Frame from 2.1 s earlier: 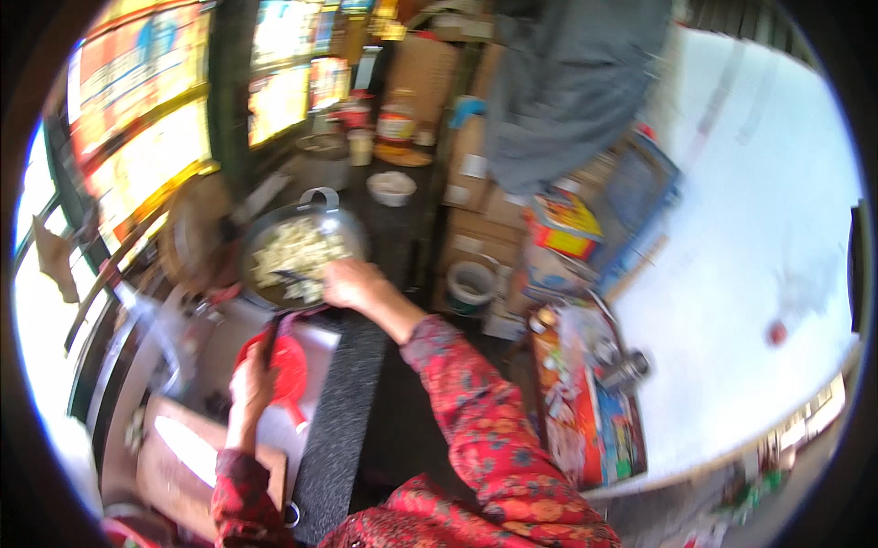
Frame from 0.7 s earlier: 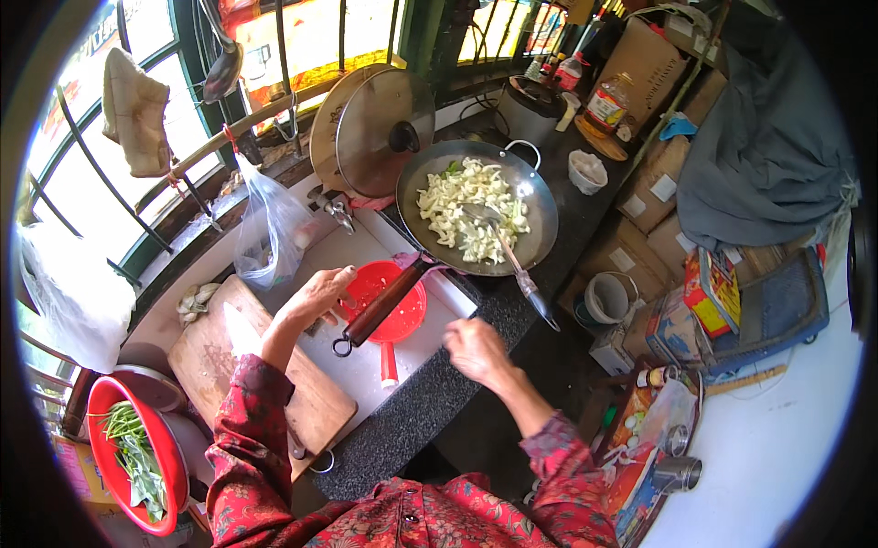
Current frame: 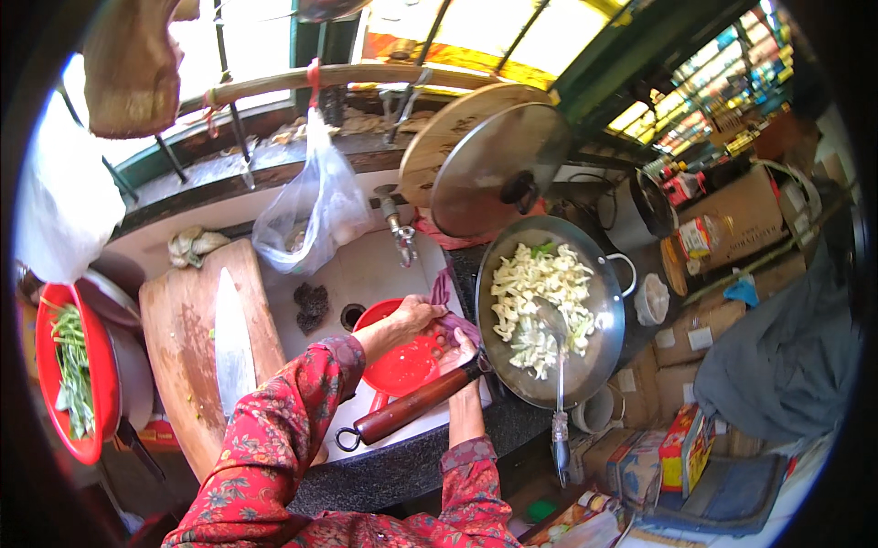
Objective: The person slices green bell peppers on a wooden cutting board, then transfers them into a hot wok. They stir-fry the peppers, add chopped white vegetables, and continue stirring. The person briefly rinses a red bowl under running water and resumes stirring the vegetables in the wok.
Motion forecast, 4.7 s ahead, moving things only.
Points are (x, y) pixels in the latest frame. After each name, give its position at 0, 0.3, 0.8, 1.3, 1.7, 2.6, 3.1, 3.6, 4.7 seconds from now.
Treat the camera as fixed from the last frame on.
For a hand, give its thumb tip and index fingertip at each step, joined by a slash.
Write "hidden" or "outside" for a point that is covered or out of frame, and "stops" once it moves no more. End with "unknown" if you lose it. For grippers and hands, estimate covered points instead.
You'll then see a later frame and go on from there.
dark metal wok with wooden handle: (549, 312) (549, 312) (549, 312) (549, 312) (549, 312) (592, 361) (597, 359) (606, 349) (593, 333)
metal spatula with dark handle: (561, 390) (561, 390) (561, 390) (561, 390) (561, 390) (564, 371) (652, 404) (604, 363) (598, 337)
pink-purple cloth: (450, 312) (476, 271) (473, 313) (478, 316) (478, 320) hidden hidden hidden hidden
left hand: (447, 304)/(444, 313) (479, 284)/(482, 282) (483, 267)/(479, 246) (474, 305)/(486, 271) (481, 303)/(491, 278) (402, 406)/(417, 350) (395, 391)/(424, 340) (369, 351)/(406, 305) (359, 310)/(400, 273)
right hand: (457, 330)/(449, 320) (447, 370)/(443, 361) (409, 420)/(409, 406) (420, 417)/(418, 409) (415, 417)/(415, 411) (556, 433)/(576, 404) (654, 424)/(655, 432) (602, 401)/(599, 390) (616, 381)/(608, 359)

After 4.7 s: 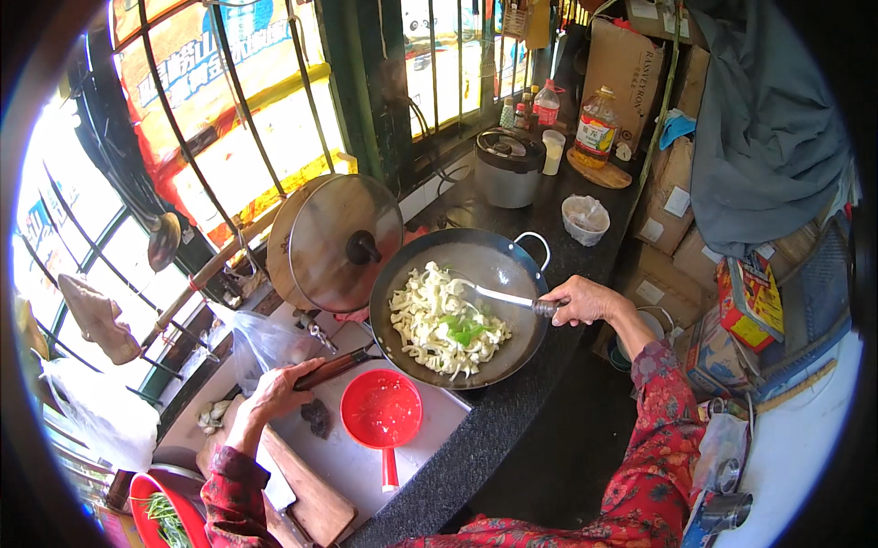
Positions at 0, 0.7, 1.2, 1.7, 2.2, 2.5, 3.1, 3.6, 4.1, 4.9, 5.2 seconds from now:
dark metal wok with wooden handle: (460, 308) (430, 327) (424, 331) (433, 326) (435, 321) (439, 320) (437, 311) (444, 308) (432, 311) (438, 302) (436, 311)
metal spatula with dark handle: (513, 299) (512, 353) (500, 363) (475, 353) (559, 307) (523, 317) (543, 285) (502, 290) (527, 303) (451, 228) (487, 271)
left hand: (309, 398)/(320, 359) (325, 398)/(330, 362) (333, 397)/(336, 363) (330, 400)/(333, 365) (329, 404)/(329, 368) (328, 401)/(329, 366) (326, 404)/(327, 368) (320, 398)/(322, 363) (322, 396)/(324, 362) (318, 392)/(320, 357) (318, 385)/(319, 354)
right hand: (559, 321)/(541, 308) (590, 390)/(568, 360) (541, 403)/(541, 379) (514, 392)/(514, 378) (587, 334)/(594, 339) (549, 352)/(548, 340) (592, 315)/(582, 296) (548, 315)/(540, 301) (598, 326)/(583, 302) (476, 192)/(472, 187) (541, 235)/(537, 229)

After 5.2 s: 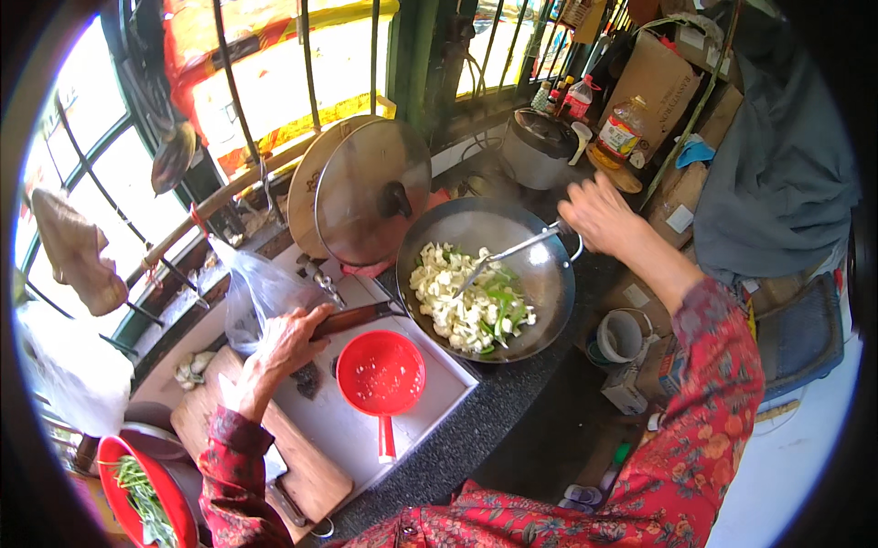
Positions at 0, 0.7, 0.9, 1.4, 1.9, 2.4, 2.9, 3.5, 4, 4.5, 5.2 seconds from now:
metal spatula with dark handle: (521, 247) (543, 345) (542, 324) (518, 325) (531, 312) (472, 333) (427, 269) (490, 322) (504, 350) (530, 330) (553, 315)
left hand: (326, 343)/(331, 309) (341, 360)/(347, 322) (341, 364)/(352, 326) (362, 388)/(368, 347) (373, 392)/(374, 350) (370, 398)/(372, 357) (369, 397)/(370, 353) (372, 401)/(371, 358) (347, 422)/(336, 396) (409, 466)/(412, 450) (368, 402)/(356, 364)
right hand: (583, 223)/(580, 217) (589, 384)/(587, 374) (583, 364)/(578, 353) (549, 365)/(548, 360) (569, 344)/(559, 331) (500, 339)/(506, 349) (410, 281)/(416, 288) (515, 349)/(497, 349) (534, 374)/(525, 370) (571, 392)/(570, 363) (581, 368)/(576, 343)

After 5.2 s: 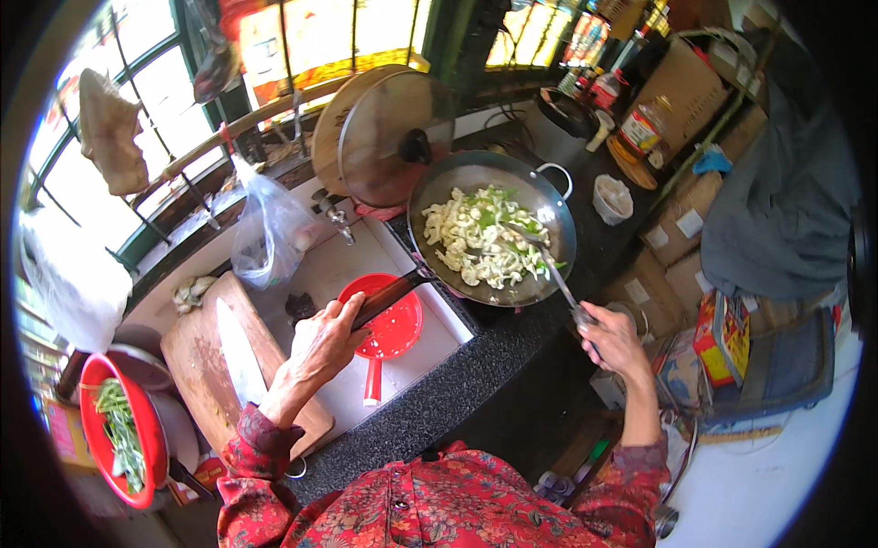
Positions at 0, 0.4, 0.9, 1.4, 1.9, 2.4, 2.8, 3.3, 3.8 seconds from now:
metal spatula with dark handle: (557, 277) (577, 281) (549, 270) (537, 276) stops
left hand: (365, 336)/(359, 294) (360, 334)/(359, 294) (351, 319)/(353, 281) (344, 369)/(344, 348) (361, 436)/(365, 420) (368, 433)/(372, 418) (373, 434)/(378, 418) (375, 434)/(381, 418) (381, 421)/(384, 403)
right hand: (579, 331)/(577, 308) (609, 326)/(605, 303) (579, 317)/(577, 288) (432, 359)/(434, 347) (345, 332)/(339, 326) (377, 341)/(376, 326) (404, 340)/(404, 339) (362, 349)/(362, 356) (369, 351)/(366, 345)

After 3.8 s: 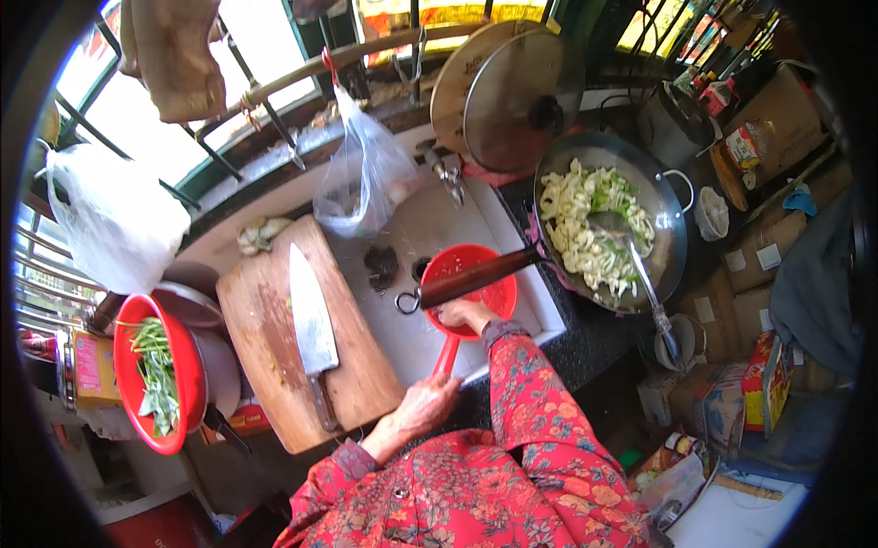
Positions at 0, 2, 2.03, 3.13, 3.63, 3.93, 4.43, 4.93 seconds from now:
red plastic scoop bowl with handle: (469, 289) (445, 299) (446, 299) (437, 299) (439, 260) (442, 246) (448, 233) (448, 234)
left hand: (451, 399)/(458, 381) (444, 361)/(433, 351) (441, 363)/(430, 352) (453, 356)/(444, 352) (439, 321)/(432, 320) (455, 299)/(441, 277) (450, 302)/(439, 291) (454, 295)/(433, 283)
right hand: (445, 317)/(442, 310) (467, 334)/(467, 338) (470, 337)/(468, 340) (464, 288)/(473, 265) (459, 188)/(457, 180) (472, 175)/(462, 175) (428, 261)/(428, 242) (440, 215)/(448, 198)

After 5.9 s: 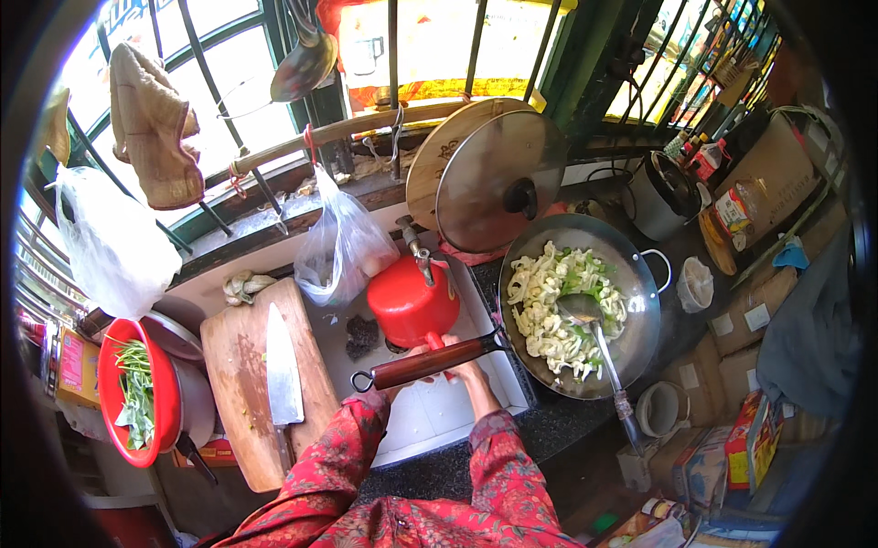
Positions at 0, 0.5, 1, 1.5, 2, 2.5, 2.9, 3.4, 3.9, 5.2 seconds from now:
red plastic scoop bowl with handle: (413, 301) (416, 335) (428, 318) (418, 305) (431, 336) (432, 401) (457, 371) (422, 333) (429, 356) (440, 395)
left hand: (445, 365)/(446, 365) (460, 397)/(464, 387) (426, 357)/(437, 358) (420, 372)/(416, 362) (398, 387)/(393, 380) (409, 396)/(416, 391) (402, 371)/(419, 370) (450, 335)/(449, 329) (421, 362)/(425, 354) (400, 388)/(426, 394)
right hand: (432, 344)/(436, 347) (454, 385)/(460, 377) (432, 386)/(439, 377) (424, 363)/(427, 363) (458, 404)/(468, 401) (516, 447)/(508, 429) (514, 435)/(512, 413) (457, 388)/(463, 376) (460, 385)/(449, 388) (437, 301)/(446, 269)

